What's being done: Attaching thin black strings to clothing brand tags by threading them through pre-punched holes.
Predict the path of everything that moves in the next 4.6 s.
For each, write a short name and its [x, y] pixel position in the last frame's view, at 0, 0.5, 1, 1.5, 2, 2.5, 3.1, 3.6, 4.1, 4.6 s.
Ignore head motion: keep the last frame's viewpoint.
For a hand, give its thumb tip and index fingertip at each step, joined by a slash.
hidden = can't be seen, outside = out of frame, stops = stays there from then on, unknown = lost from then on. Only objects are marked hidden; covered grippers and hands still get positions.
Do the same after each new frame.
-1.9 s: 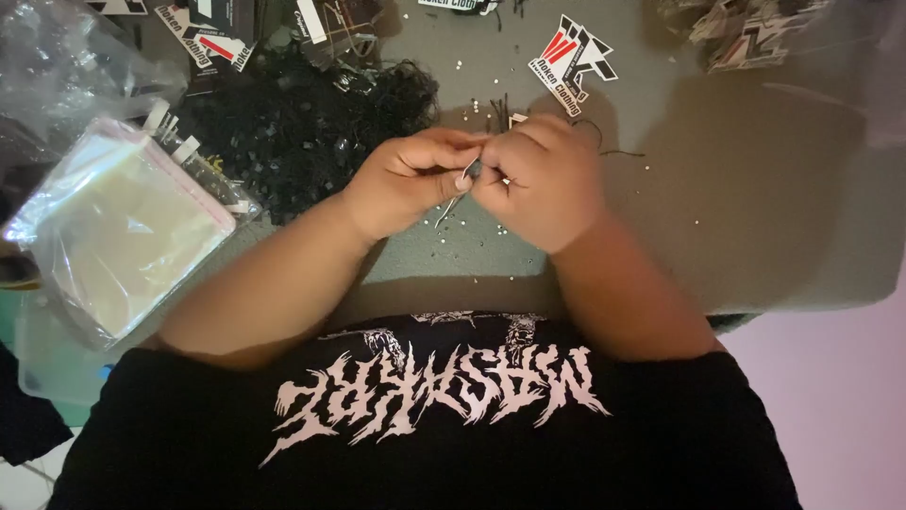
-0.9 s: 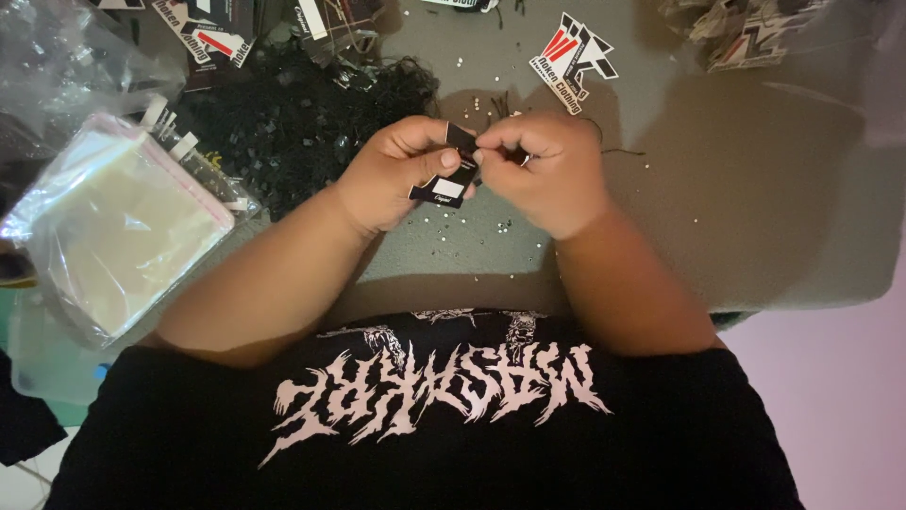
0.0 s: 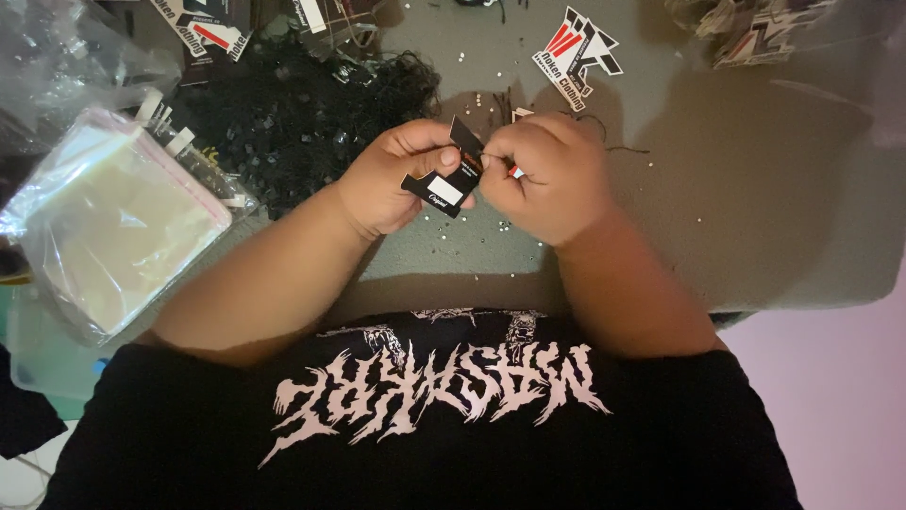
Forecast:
die-cut Noken Clothing tag: [447, 171] [453, 178] [449, 177] [457, 164] [457, 144] [452, 140] [453, 149] [486, 76] [456, 149] [441, 154]
thin black string: [483, 154] [476, 162] [470, 170] [478, 173] [480, 173] [478, 171] [474, 175] [501, 108] [472, 194] [471, 201]
left hand: [464, 157]/[471, 146] [474, 171]/[475, 158] [468, 172]/[461, 165] [469, 157]/[466, 131] [463, 149]/[451, 127] [456, 145]/[452, 127] [427, 122]/[429, 123] [480, 252]/[485, 252] [439, 143]/[433, 102] [446, 144]/[456, 136]
right hand: [496, 141]/[499, 164] [497, 149]/[496, 160] [487, 148]/[485, 163] [484, 138]/[477, 134] [497, 128]/[475, 124] [478, 142]/[465, 138] [480, 136]/[465, 121] [538, 81]/[534, 74] [484, 130]/[479, 136] [466, 140]/[461, 149]

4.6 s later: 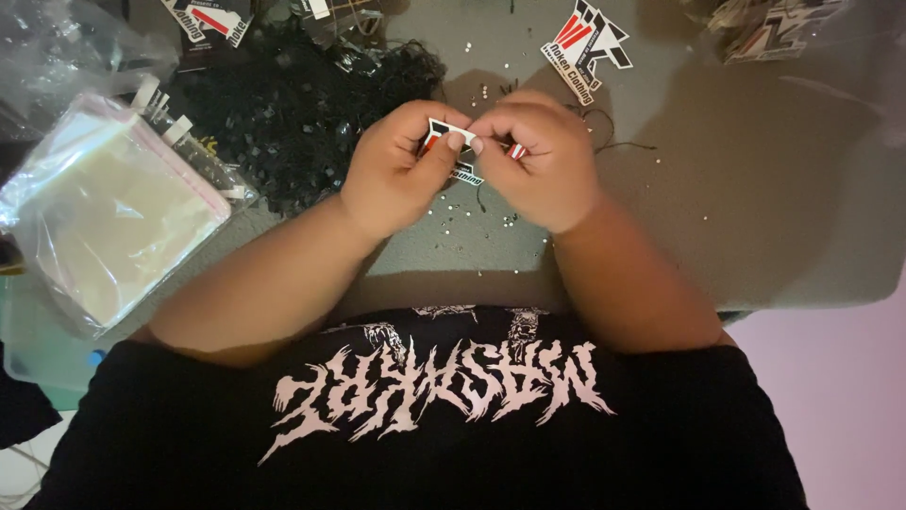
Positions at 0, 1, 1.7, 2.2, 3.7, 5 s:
die-cut Noken Clothing tag: [450, 147] [468, 147] [509, 172] [544, 153] stops
die-cut Noken Clothing tag: [585, 50] [585, 50] [585, 50] [585, 50] [471, 121] [437, 95]
thin black string: [480, 195] [521, 111] [520, 150] [565, 118] hidden hidden
thin black string: hidden hidden hidden hidden [444, 171] [491, 105]
left hand: [455, 137]/[465, 128] [457, 137]/[466, 108] [479, 167]/[492, 137] [459, 157]/[474, 135] [461, 132]/[466, 107] [420, 78]/[416, 86]
right hand: [476, 132]/[471, 142] [570, 88]/[577, 110] [531, 157]/[527, 165] [577, 124]/[575, 125] [498, 106]/[508, 115] [604, 110]/[623, 104]

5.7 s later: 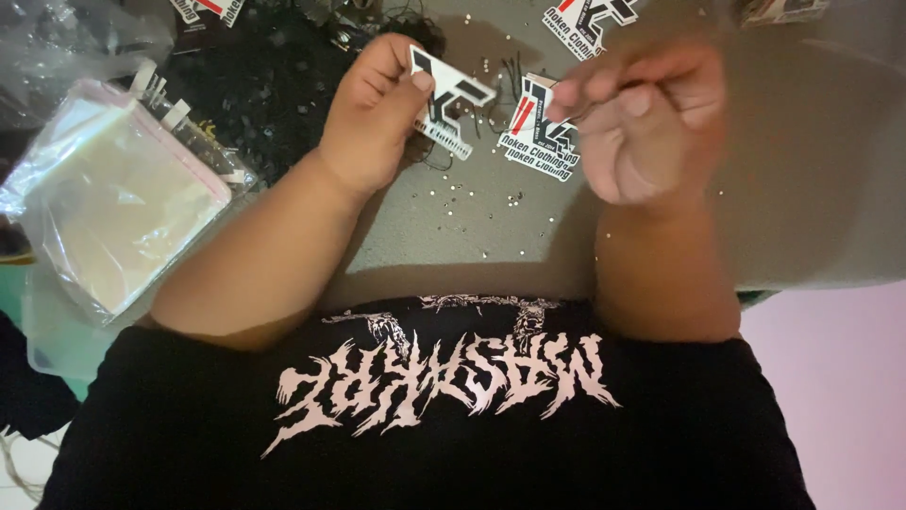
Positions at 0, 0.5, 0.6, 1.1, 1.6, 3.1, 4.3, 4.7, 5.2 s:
die-cut Noken Clothing tag: [446, 102] [480, 152] [474, 140] [465, 125] [472, 142] [477, 126] [479, 125] [484, 100] [463, 131]
thin black string: [524, 111] [595, 168] [616, 174] [485, 96] [469, 105] [483, 102] hidden hidden hidden
left hand: [429, 78]/[424, 83] [469, 142]/[458, 144] [459, 127]/[452, 127] [456, 113]/[449, 87] [460, 112]/[465, 99] [464, 123]/[473, 93] [471, 139]/[482, 125] [474, 140]/[483, 103] [460, 112]/[456, 100]
right hand: [632, 97]/[634, 77] [829, 94]/[823, 93] [854, 94]/[846, 85] [500, 103]/[489, 99] [486, 111]/[477, 103] [502, 100]/[496, 107] [495, 114]/[489, 122] [495, 105]/[485, 112] [487, 120]/[480, 127]

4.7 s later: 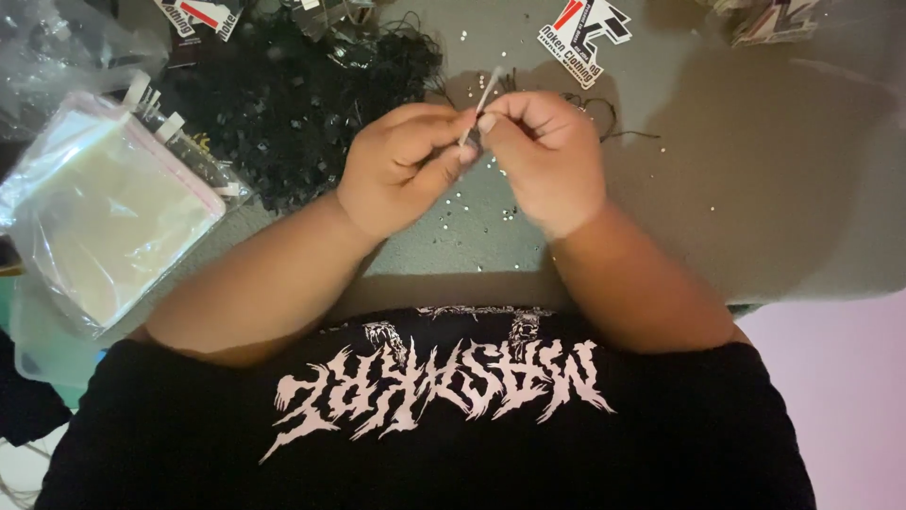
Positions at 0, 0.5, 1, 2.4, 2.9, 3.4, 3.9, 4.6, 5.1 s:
die-cut Noken Clothing tag: [477, 113] [456, 145] [449, 145] [457, 159] [459, 138] [458, 127] [442, 137] [394, 168] [365, 123]
thin black string: hidden hidden hidden hidden hidden hidden [477, 125] [453, 120] [472, 114]
left hand: [467, 154]/[476, 118] [453, 126]/[449, 115] [446, 131]/[456, 105] [459, 152]/[463, 119] [464, 143]/[453, 116] [459, 141]/[463, 129] [450, 128]/[440, 72] [404, 116]/[410, 123] [358, 73]/[373, 81]
right hand: [488, 119]/[478, 125] [481, 133]/[473, 141] [485, 118]/[481, 127] [474, 130]/[472, 144] [480, 120]/[473, 121] [480, 123]/[475, 121] [502, 109]/[482, 113] [476, 131]/[478, 126] [593, 82]/[602, 88]

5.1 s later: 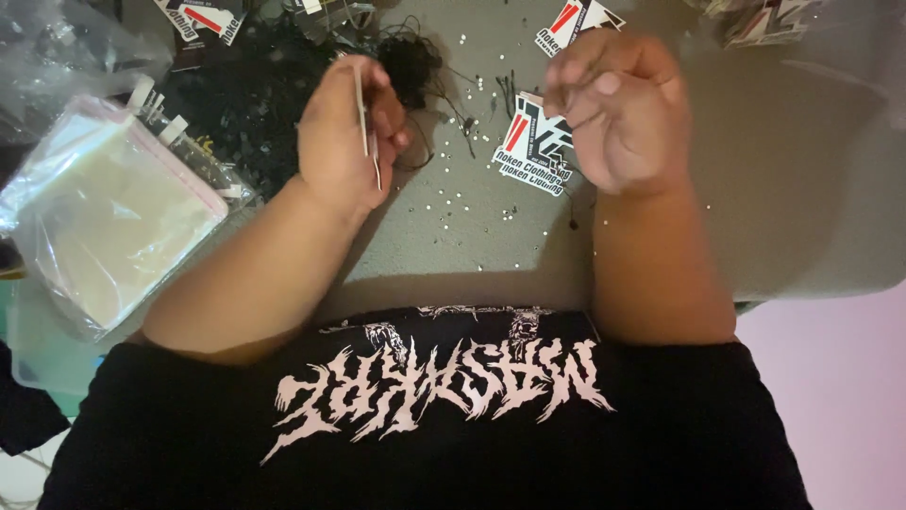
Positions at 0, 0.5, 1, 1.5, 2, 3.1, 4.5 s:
die-cut Noken Clothing tag: [368, 125] [441, 201] [387, 122] [428, 155] [403, 154] [432, 179] [460, 142]
thin black string: [474, 116] [460, 154] [460, 90] [465, 126] [458, 146] [458, 158] hidden
left hand: [362, 76]/[377, 84] [449, 141]/[452, 166] [357, 60]/[380, 73] [416, 95]/[429, 110] [432, 103]/[435, 127] [466, 129]/[459, 159] [450, 133]/[460, 104]
right hand: [593, 85]/[602, 91] [467, 157]/[475, 161] [546, 101]/[551, 118] [528, 123]/[528, 120] [468, 146]/[478, 159] [456, 158]/[450, 155] [480, 129]/[481, 143]

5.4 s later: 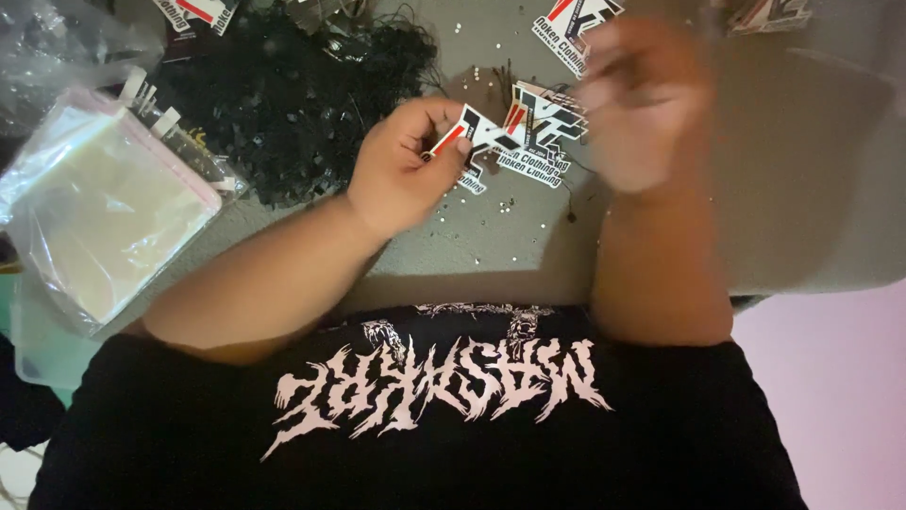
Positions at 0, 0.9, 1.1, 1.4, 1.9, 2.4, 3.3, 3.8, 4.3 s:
die-cut Noken Clothing tag: [470, 147] [526, 137] [532, 134] [532, 134] [532, 134] [532, 134] [532, 134] [532, 134] hidden
die-cut Noken Clothing tag: [572, 25] [572, 25] [572, 25] [572, 25] [572, 25] [572, 25] [572, 25] outside [344, 14]
thin black string: [532, 116] [580, 181] [580, 181] [580, 181] [580, 181] [580, 181] [580, 181] [580, 181] hidden
left hand: [463, 141]/[469, 126] [491, 169]/[505, 144] [496, 167]/[501, 148] [491, 179]/[493, 166] [324, 91]/[353, 49] [382, 63]/[401, 52] [405, 76]/[415, 71] [420, 89]/[427, 55] [351, 29]/[355, 38]
right hand: [604, 69]/[596, 49] [585, 62]/[594, 53] [578, 56]/[617, 51] [600, 64]/[604, 63] [619, 50]/[613, 35] [631, 61]/[626, 45] [612, 48]/[613, 46] [637, 50]/[632, 46] [445, 91]/[473, 70]

